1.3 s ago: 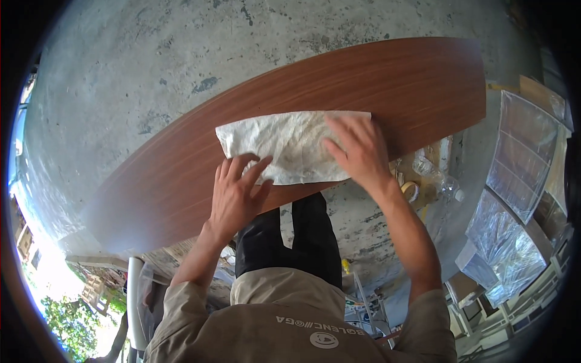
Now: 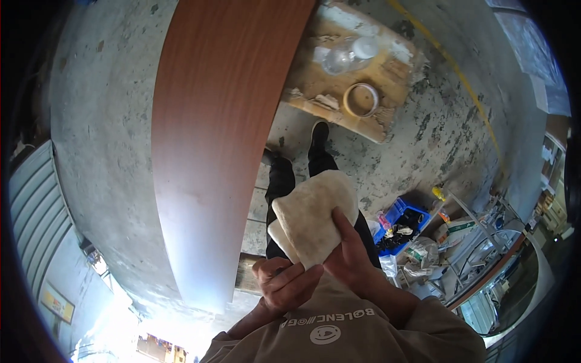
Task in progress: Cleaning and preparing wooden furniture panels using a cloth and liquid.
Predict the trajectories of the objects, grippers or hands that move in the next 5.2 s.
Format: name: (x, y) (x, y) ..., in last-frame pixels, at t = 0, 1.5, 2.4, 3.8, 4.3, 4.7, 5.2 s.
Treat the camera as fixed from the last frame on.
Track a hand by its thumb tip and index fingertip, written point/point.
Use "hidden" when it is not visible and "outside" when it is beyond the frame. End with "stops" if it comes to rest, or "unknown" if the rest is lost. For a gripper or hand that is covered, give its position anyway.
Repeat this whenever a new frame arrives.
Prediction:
white cloth: (313, 218) (297, 146) (239, 86) (161, 120) outside outside outside
clear plastic bottle: (345, 56) (289, 210) (199, 254) (161, 194) (184, 193) (186, 194) (183, 201)
left hand: (313, 272)/(315, 271) (303, 225)/(286, 214) (220, 251)/(199, 240) (170, 189)/(159, 191) (194, 161)/(183, 168) (200, 153)/(184, 169) (194, 162)/(179, 177)
right hand: (342, 210)/(308, 210) (325, 138)/(297, 129) (247, 122)/(249, 101) (171, 130)/(152, 124) (195, 3)/outside outside outside

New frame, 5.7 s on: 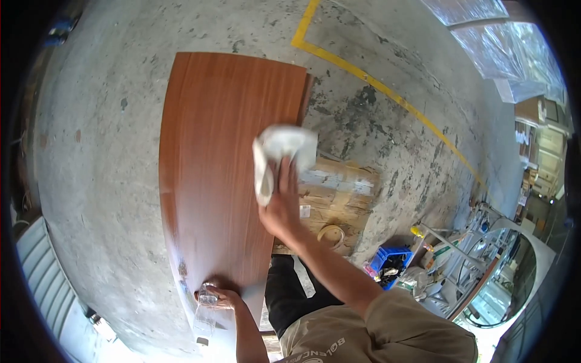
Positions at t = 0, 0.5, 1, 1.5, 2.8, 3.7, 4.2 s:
white cloth: (283, 159) (293, 99) (285, 111) (239, 291) (245, 336) (190, 315) (197, 330)
clear plastic bottle: (205, 314) (204, 312) (205, 307) outside outside outside (297, 355)
left hand: (205, 286)/(194, 293) (210, 281)/(198, 289) (209, 277)/(196, 287) (233, 346)/(222, 344) (286, 359)/(281, 356) (271, 354)/(267, 351) (284, 349)/(277, 348)
right hand: (263, 184)/(275, 154) (273, 135)/(284, 109) (265, 153)/(271, 129) (254, 300)/(243, 298) (264, 334)/(250, 340) (208, 314)/(195, 318) (202, 330)/(192, 330)

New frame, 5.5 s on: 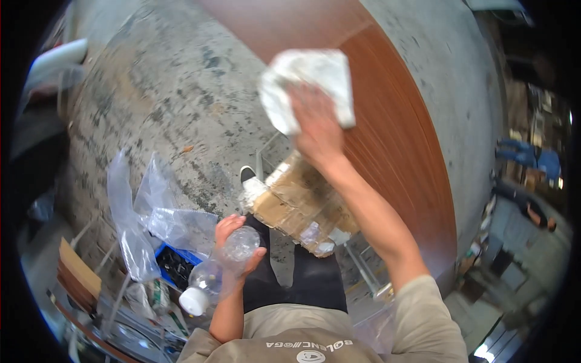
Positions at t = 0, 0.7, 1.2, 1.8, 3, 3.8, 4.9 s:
white cloth: (306, 89) (405, 168) (445, 209) (408, 159) (408, 168) (418, 236) (386, 289)
clear plastic bottle: (221, 270) (274, 268) (341, 262) (324, 254) (262, 261) (329, 254) (329, 285)
left hand: (265, 249)/(238, 222) (324, 256)/(305, 220) (365, 257)/(352, 222) (352, 248)/(340, 216) (306, 248)/(281, 208) (342, 247)/(331, 230) (325, 305)/(318, 284)
right hand: (309, 126)/(295, 91) (382, 166)/(402, 162) (432, 196)/(438, 195) (396, 169)/(409, 155) (385, 175)/(403, 165) (400, 235)/(409, 229) (371, 310)/(375, 294)

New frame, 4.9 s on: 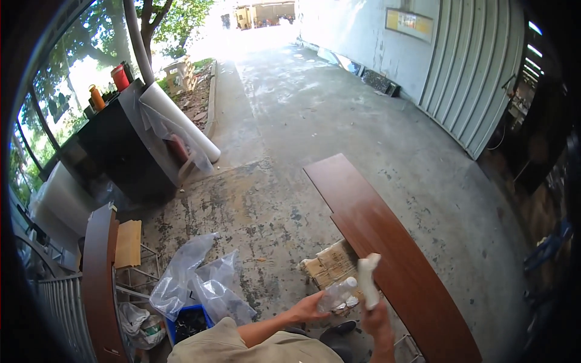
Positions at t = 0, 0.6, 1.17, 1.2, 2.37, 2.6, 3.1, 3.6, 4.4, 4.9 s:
white cloth: (369, 279) (331, 313) (354, 356) (353, 359) hidden hidden hidden hidden outside outside
clear plastic bottle: (336, 295) (316, 321) hidden hidden hidden hidden hidden hidden hidden hidden
left hand: (329, 314)/(329, 297) (315, 334)/(320, 315) (327, 355)/(339, 345) (328, 358)/(340, 350) outside/(327, 357) (320, 349)/(325, 344) outside outside outside (367, 338)/(359, 337)
right hand: (361, 303)/(364, 291) (320, 341)/(330, 314) outside/(366, 361) outside outside outside outside outside outside outside

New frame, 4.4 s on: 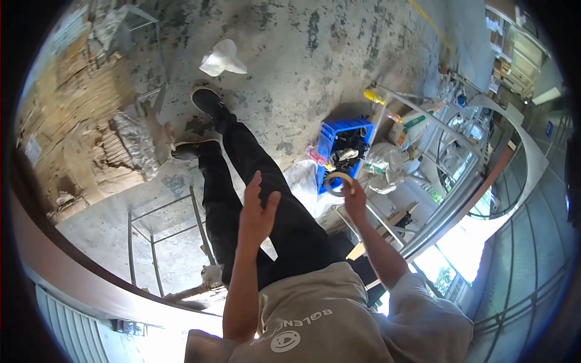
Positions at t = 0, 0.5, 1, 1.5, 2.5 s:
shorter brown wooden panel: (77, 277) (77, 277) (77, 277) (130, 271) (178, 253)
left hand: (272, 195)/(256, 176) (187, 262)/(194, 252) (179, 299)/(179, 277) (174, 288)/(173, 275) (227, 271)/(223, 248)
right hand: (340, 185)/(344, 181) (285, 184)/(297, 181) (88, 300)/(75, 300) (78, 286)/(72, 283) (117, 278)/(106, 280)

